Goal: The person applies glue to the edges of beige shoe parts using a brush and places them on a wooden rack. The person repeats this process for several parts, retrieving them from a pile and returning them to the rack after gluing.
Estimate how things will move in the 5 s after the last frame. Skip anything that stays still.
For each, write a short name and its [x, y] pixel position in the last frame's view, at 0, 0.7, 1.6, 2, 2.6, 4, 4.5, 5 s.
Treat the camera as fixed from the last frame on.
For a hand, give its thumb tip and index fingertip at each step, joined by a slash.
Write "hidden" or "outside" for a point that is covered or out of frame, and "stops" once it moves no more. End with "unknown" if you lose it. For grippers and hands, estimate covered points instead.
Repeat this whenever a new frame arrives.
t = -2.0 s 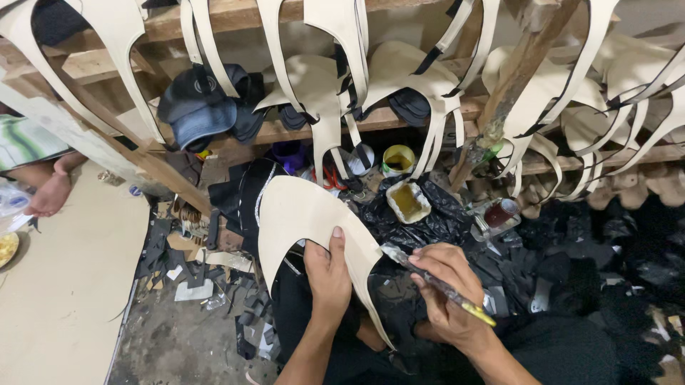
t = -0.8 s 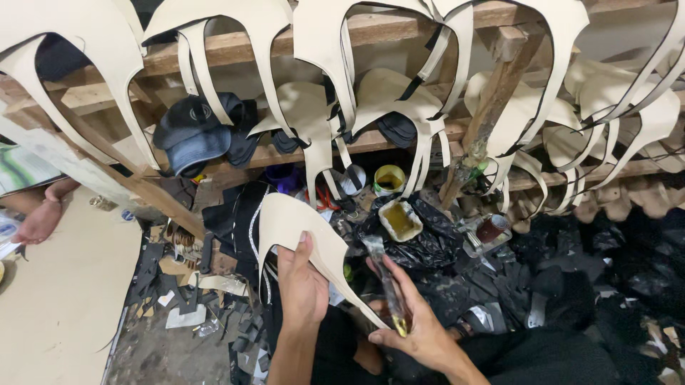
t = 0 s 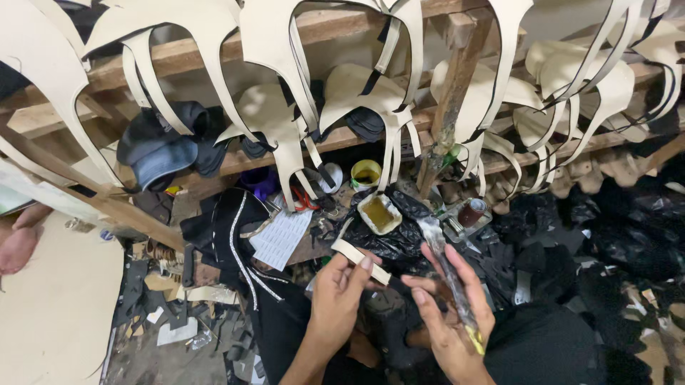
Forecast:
glue brush with yellow-tipped handle: [452, 283] [448, 311] [468, 320] [443, 306] [452, 313] [489, 281] [525, 291] [555, 300]
beige shoe upper with long strap: [359, 261] [343, 241] [336, 239] [338, 240] [337, 243] [353, 196] [359, 135] [368, 98]
left hand: [367, 261]/[375, 260] [342, 236]/[357, 237] [334, 236]/[350, 235] [329, 235]/[346, 235] [335, 239]/[350, 243] [370, 222]/[373, 223] [382, 147]/[375, 145] [384, 102]/[384, 108]
right hand: [422, 294]/[448, 251] [438, 305]/[434, 287] [449, 305]/[442, 289] [425, 302]/[416, 292] [432, 299]/[427, 285] [458, 302]/[494, 257] [497, 304]/[534, 271] [526, 310]/[564, 280]

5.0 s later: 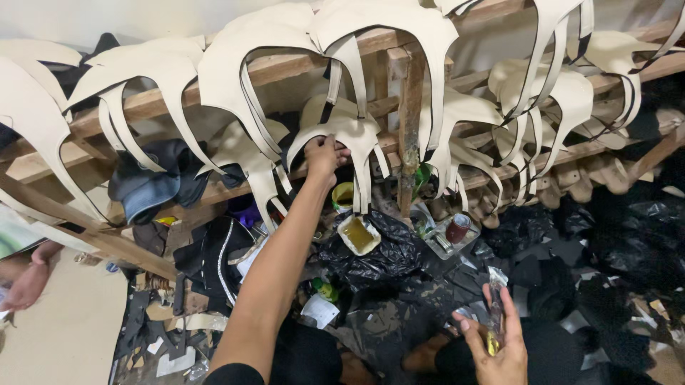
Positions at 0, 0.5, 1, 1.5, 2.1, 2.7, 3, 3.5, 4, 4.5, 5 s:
glue brush with yellow-tipped handle: [496, 312] [494, 311] [490, 316] [480, 314] [477, 314] [446, 314] [441, 310] [425, 307] [408, 312] [358, 248] [325, 236]
left hand: [333, 132]/[335, 136] [338, 154]/[329, 143] [362, 194]/[369, 198] [361, 193]/[373, 198] [334, 214]/[325, 203] [290, 213]/[287, 207] [286, 220]/[282, 211] [280, 222]/[279, 213] [274, 217]/[279, 215] [273, 224]/[277, 219] [266, 226]/[268, 220]
right hand: [468, 324]/[505, 291] [467, 324]/[502, 290] [463, 328]/[497, 294] [457, 325]/[488, 291] [454, 323]/[485, 291] [425, 326]/[451, 291] [422, 322]/[448, 291] [409, 319]/[423, 289] [394, 315]/[401, 291] [345, 255]/[348, 246] [323, 243]/[322, 235]

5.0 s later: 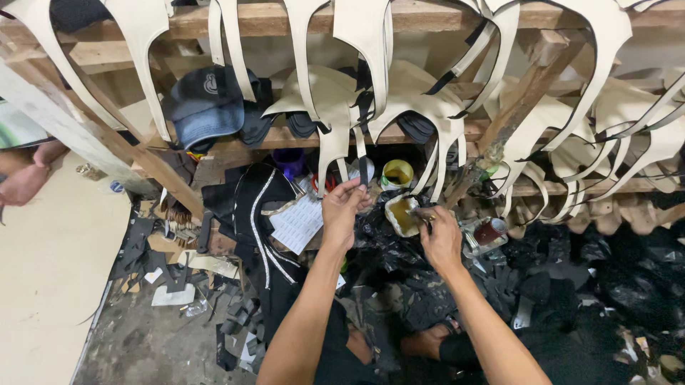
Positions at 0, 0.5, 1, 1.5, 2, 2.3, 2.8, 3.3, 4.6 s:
glue brush with yellow-tipped handle: [423, 215] [413, 172] [393, 169] [413, 193] [441, 253] [436, 257] [440, 235] [395, 235] [479, 301]
left hand: [363, 189]/[363, 183] [367, 187]/[366, 178] [365, 196]/[367, 179] [352, 206]/[355, 187] [329, 190]/[313, 179] [355, 190]/[353, 187] [360, 206]/[365, 209] [360, 201]/[359, 207] [433, 190]/[424, 177]
right hand: [420, 221]/[419, 213] [403, 178]/[401, 170] [386, 176]/[384, 168] [407, 206]/[403, 197] [430, 262]/[426, 254] [425, 263]/[421, 256] [424, 236]/[423, 226] [394, 239]/[388, 221] [470, 304]/[467, 297]

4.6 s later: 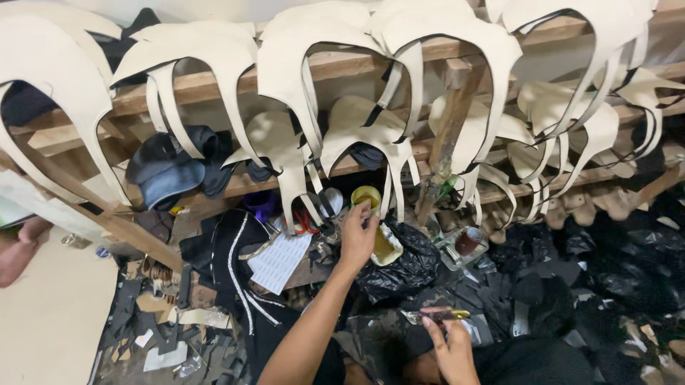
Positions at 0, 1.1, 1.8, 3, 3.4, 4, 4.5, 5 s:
glue brush with yellow-tipped handle: [437, 315] [518, 291] [486, 203] [502, 238] [490, 250] [488, 245] [479, 255] [469, 256]
left hand: [376, 215]/[368, 204] [447, 176]/[445, 176] [443, 173]/[444, 180] [436, 205]/[436, 204] [436, 199]/[439, 205] [433, 195]/[436, 200] [425, 212]/[419, 220] [429, 211]/[430, 221]
right hand: [428, 320]/[426, 313] [499, 290]/[499, 280] [480, 207]/[484, 194] [494, 241]/[496, 229] [480, 248]/[483, 235] [483, 249]/[486, 233] [470, 256]/[473, 244] [461, 256]/[465, 242]

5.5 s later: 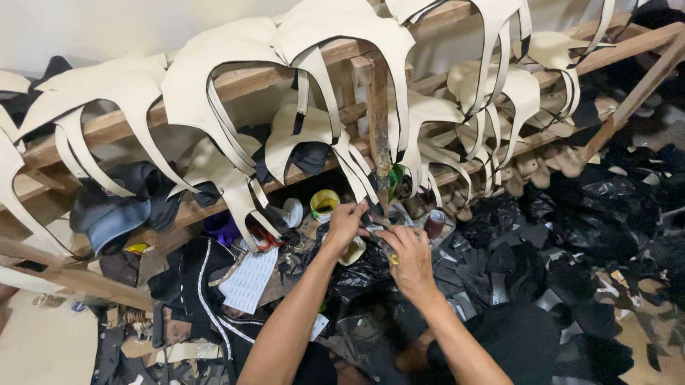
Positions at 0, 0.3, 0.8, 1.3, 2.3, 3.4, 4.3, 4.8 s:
glue brush with yellow-tipped handle: [385, 246] [405, 262] [424, 308] [420, 318] [391, 323] [394, 323] [397, 287] [411, 272]
beige shoe upper with pointed tip: hidden hidden hidden hidden [163, 287] [141, 311] [351, 304] [310, 314]
left hand: [364, 203]/[370, 214] [364, 206]/[362, 213] [353, 177]/[350, 169] [336, 257]/[324, 237] [172, 297]/[153, 298] [157, 319]/[144, 310] [337, 315]/[338, 299] [306, 290]/[309, 278]
right hand: [391, 257]/[380, 233] [397, 264]/[396, 255] [421, 312]/[419, 303] [408, 313]/[407, 303] [375, 310]/[370, 308] [379, 311]/[375, 309] [363, 309]/[403, 264] [402, 270]/[399, 263]

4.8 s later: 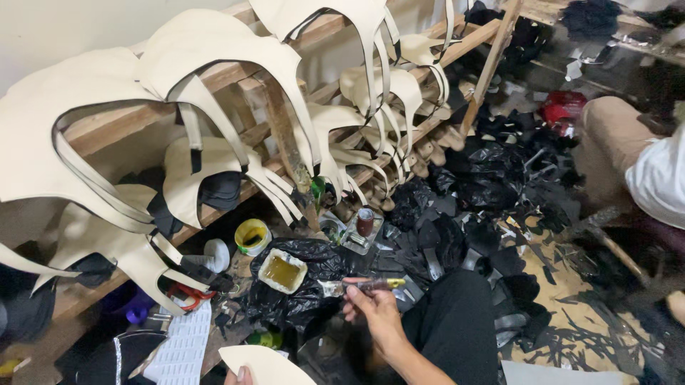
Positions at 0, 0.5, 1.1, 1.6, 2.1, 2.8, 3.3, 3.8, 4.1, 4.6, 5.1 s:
glue brush with yellow-tipped handle: [362, 286] [269, 273] [268, 283] [290, 278] [273, 320] [264, 326] [260, 344] [285, 325] [290, 334] [263, 348] [277, 298]
beige shoe upper with pointed tip: [268, 368] outside outside outside outside outside outside outside outside outside outside
left hand: [256, 343]/[256, 327] outside outside/[215, 384] [234, 380]/[231, 352] [237, 384]/[233, 353] outside/[221, 357] outside/[197, 359] outside/[230, 364] outside/[227, 372] outside/[224, 372] outside/[167, 384]
right hand: [353, 287]/[347, 279] [270, 283]/[270, 275] [270, 295]/[271, 287] [275, 300]/[270, 291] [258, 340]/[253, 328] [253, 351]/[245, 340] [260, 368]/[255, 358] [263, 366]/[261, 310] [271, 348]/[256, 331] [248, 362]/[234, 348] [267, 319]/[261, 315]

